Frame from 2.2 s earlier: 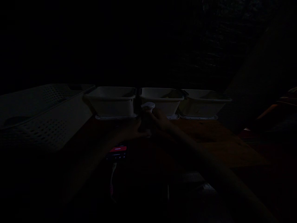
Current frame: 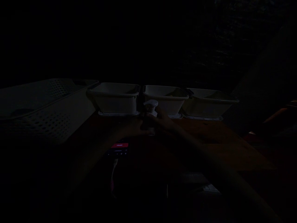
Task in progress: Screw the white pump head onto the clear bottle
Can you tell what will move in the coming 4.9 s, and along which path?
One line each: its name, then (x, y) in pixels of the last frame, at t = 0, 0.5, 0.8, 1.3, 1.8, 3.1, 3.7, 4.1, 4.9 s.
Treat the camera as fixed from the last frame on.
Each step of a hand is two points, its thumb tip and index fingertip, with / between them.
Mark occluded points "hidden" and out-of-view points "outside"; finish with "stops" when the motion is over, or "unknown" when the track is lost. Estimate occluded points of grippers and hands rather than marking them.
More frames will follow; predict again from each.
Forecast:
left hand: (153, 132)/(148, 124) (152, 132)/(149, 123) (153, 132)/(148, 126) (155, 131)/(152, 125) (153, 132)/(147, 125) (151, 130)/(148, 117) (151, 130)/(146, 122) (151, 130)/(146, 122) (151, 131)/(143, 127)

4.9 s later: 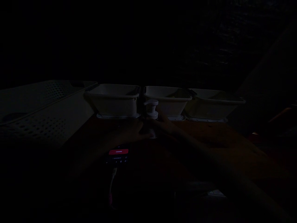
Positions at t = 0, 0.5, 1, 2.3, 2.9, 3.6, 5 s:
clear bottle with white pump head: (151, 118) (152, 119) (151, 117) (152, 121) (152, 120) (152, 120) (152, 124)
left hand: (153, 135)/(144, 130) (153, 134)/(144, 129) (152, 134)/(146, 126) (154, 136)/(147, 128) (154, 136)/(150, 125) (154, 137)/(148, 125) (153, 136)/(150, 122)
right hand: (147, 119)/(145, 112) (146, 119)/(145, 113) (146, 119)/(146, 112) (147, 122)/(145, 114) (147, 123)/(146, 112) (147, 123)/(147, 111) (205, 174)/(195, 159)

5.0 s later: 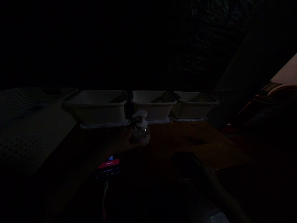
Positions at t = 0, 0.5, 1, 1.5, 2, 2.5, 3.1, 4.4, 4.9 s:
right hand: (191, 170)/(182, 157) (185, 167)/(179, 156) (186, 168)/(180, 156) (187, 169)/(181, 157) (186, 169)/(182, 157) (186, 170)/(182, 157) (142, 145)/(139, 123) stops

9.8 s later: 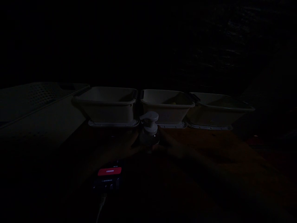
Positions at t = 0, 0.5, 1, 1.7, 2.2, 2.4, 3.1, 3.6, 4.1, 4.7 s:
clear bottle with white pump head: (150, 132) (150, 132) (150, 133) (148, 131) (148, 129) (155, 125) (158, 127) (160, 130) (159, 132) (159, 133)
left hand: (145, 145)/(146, 130) (145, 145)/(145, 130) (146, 146)/(147, 129) (143, 144)/(144, 130) (145, 145)/(144, 133) (146, 140)/(147, 132) (157, 140)/(163, 120) (159, 143)/(163, 122) (157, 146)/(159, 127) (157, 149)/(159, 129)
right hand: (151, 149)/(148, 127) (151, 149)/(147, 126) (151, 149)/(148, 127) (151, 147)/(147, 126) (151, 145)/(152, 121) (156, 139)/(158, 119) (159, 134)/(160, 118) (162, 121)/(158, 116) (158, 114)/(153, 121) (159, 116)/(153, 125)

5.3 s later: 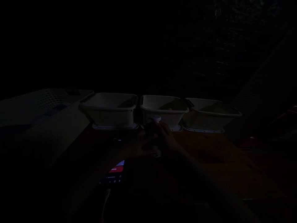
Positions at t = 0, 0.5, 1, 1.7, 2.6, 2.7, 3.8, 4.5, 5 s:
left hand: (153, 152)/(156, 137) (154, 152)/(157, 137) (154, 151)/(156, 136) (154, 152)/(157, 137) (153, 149)/(156, 131) stops

